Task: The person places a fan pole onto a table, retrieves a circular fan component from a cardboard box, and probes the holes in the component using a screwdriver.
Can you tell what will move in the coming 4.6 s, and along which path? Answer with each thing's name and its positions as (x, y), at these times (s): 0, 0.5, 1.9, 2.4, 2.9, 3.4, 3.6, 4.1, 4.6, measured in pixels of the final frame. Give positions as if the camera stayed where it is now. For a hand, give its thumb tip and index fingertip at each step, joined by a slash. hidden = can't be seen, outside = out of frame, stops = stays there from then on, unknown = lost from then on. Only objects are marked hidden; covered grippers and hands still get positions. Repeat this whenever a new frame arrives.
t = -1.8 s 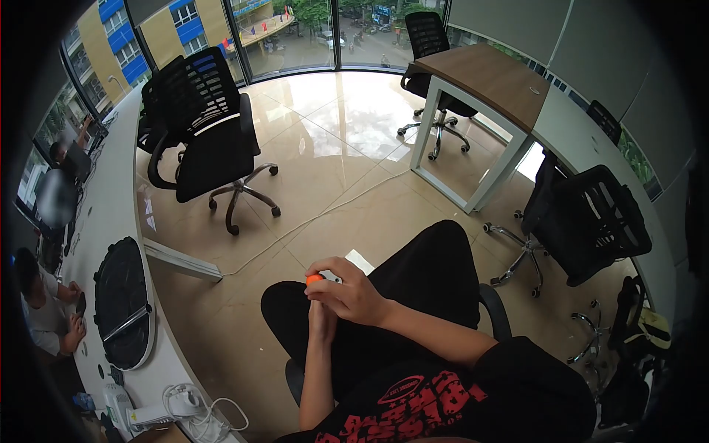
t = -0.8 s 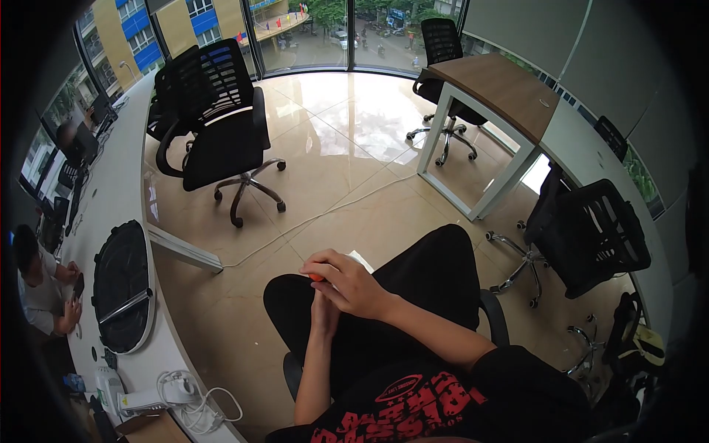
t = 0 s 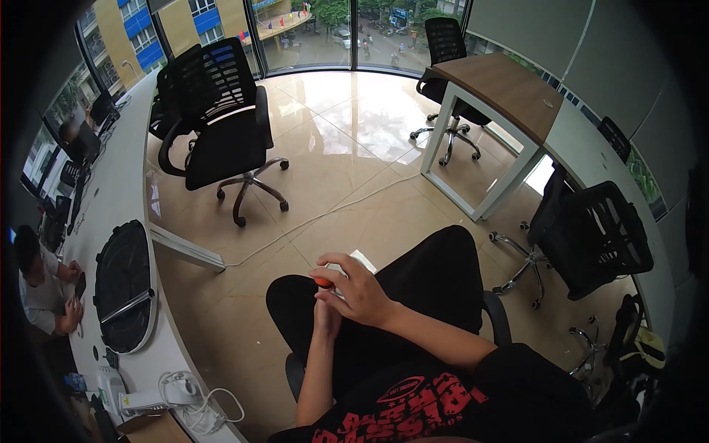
orange and blue screwdriver: (325, 284) (328, 284) (332, 286) (330, 285) (329, 285) (319, 297) (322, 296) (326, 291) (302, 315)
right hand: (321, 289)/(314, 273) (326, 293)/(320, 274) (329, 295)/(325, 277) (331, 294)/(321, 275) (326, 293)/(323, 274) (321, 301)/(321, 289) (322, 298)/(325, 272) (329, 289)/(327, 266) (305, 330)/(300, 306)

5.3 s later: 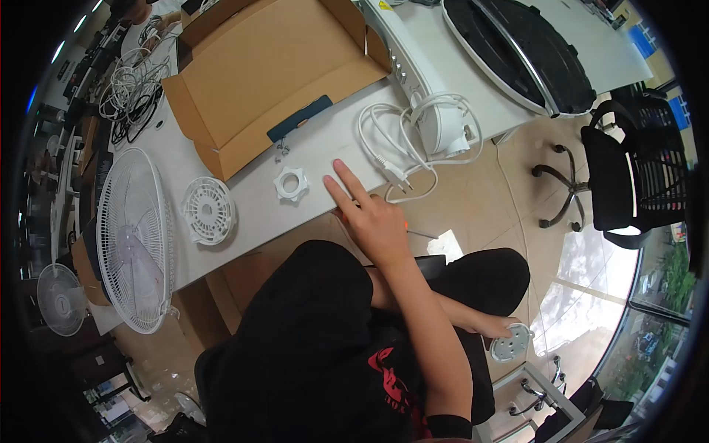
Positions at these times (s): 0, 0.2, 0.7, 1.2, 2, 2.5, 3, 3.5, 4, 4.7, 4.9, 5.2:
orange and blue screwdriver: (405, 226) (406, 226) (351, 216) (344, 214) (238, 178) (212, 205) (225, 327) (246, 328) (238, 281) (288, 195) (283, 195) (289, 194)
round white fan component with holes: (511, 342) (510, 342) (492, 301) (416, 274) (324, 259) (284, 276) (256, 294) (244, 307) (244, 310) stops
left hand: (514, 336)/(528, 330) (513, 332)/(527, 325) (491, 296)/(504, 282) (417, 260)/(428, 237) (307, 260)/(316, 238) (264, 278)/(274, 257) (234, 298)/(247, 277) (231, 315)/(235, 291) (235, 321)/(234, 300) unknown
right hand: (343, 211)/(332, 180) (345, 211)/(332, 178) (353, 209)/(331, 179) (346, 215)/(325, 182) (220, 163)/(241, 154) (190, 190)/(209, 181) (207, 320)/(216, 315) (231, 319)/(241, 315) (223, 281)/(239, 265) (281, 187)/(296, 173) (277, 189)/(294, 178) (283, 183)/(299, 172)

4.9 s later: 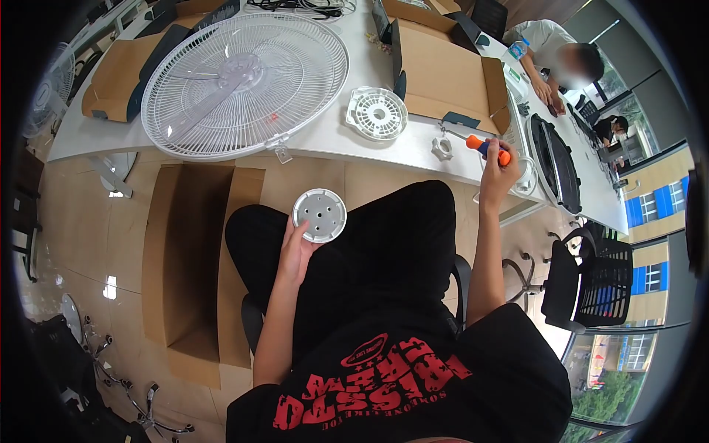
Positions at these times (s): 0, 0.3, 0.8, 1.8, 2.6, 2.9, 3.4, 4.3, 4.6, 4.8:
orange and blue screwdriver: (482, 145) (485, 147) (490, 145) (473, 129) (449, 171) (386, 203) (379, 217) stops
left hand: (306, 222)/(307, 204) (305, 221)/(306, 204) (304, 222)/(306, 205) (307, 222)/(308, 204) (307, 222)/(306, 206) (313, 226)/(304, 203) (325, 233)/(304, 204) stops
right hand: (495, 140)/(492, 142) (500, 140)/(496, 142) (506, 139)/(500, 140) (479, 122)/(481, 126) (475, 163)/(465, 164) (408, 188)/(402, 190) (395, 198)/(390, 202) stops

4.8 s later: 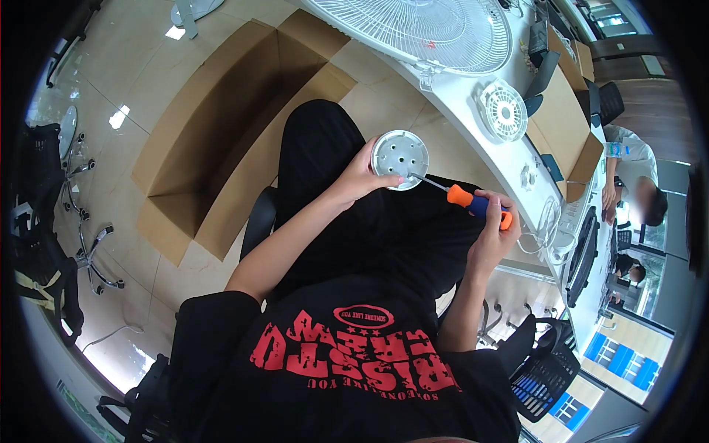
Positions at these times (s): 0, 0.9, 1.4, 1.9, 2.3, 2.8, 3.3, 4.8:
orange and blue screwdriver: (469, 200) (465, 202) (467, 204) (461, 204) (450, 206) (448, 199) (450, 197) (457, 190)
right hand: (495, 197)/(486, 196) (489, 196)/(481, 196) (492, 198)/(483, 197) (479, 196)/(478, 197) (455, 201)/(463, 198) (438, 197)/(460, 190) (440, 197)/(465, 186) (463, 198)/(481, 174)

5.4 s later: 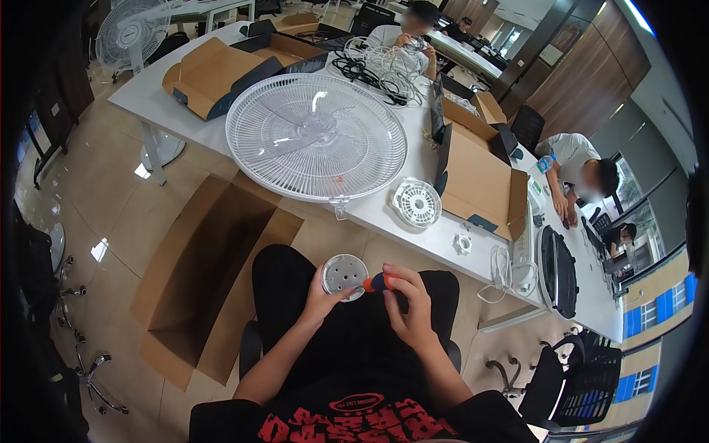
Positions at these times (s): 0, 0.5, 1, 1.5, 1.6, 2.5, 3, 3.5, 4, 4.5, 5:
orange and blue screwdriver: (376, 284) (371, 282) (373, 285) (367, 281) (369, 277) (365, 279) (369, 274) (373, 270) (373, 279) (379, 278) (385, 273)
right hand: (384, 291)/(384, 274) (378, 289)/(380, 271) (381, 285)/(380, 271) (375, 281)/(375, 272) (372, 278)/(375, 268) (376, 281)/(372, 266) (370, 278)/(374, 262) (367, 275)/(372, 261) (374, 286)/(374, 269) (381, 281)/(384, 257) (379, 272)/(388, 254)

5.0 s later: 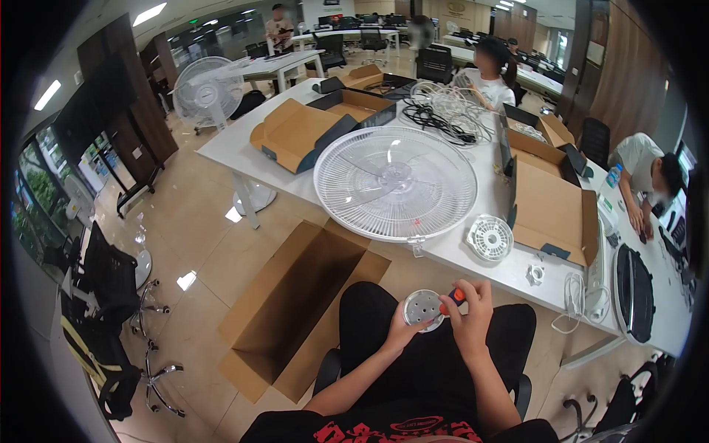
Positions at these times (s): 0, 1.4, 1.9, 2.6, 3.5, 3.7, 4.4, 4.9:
right hand: (448, 300)/(455, 284) (444, 301)/(456, 283) (447, 305)/(455, 286) (448, 302)/(457, 287) (458, 313)/(456, 293) stops

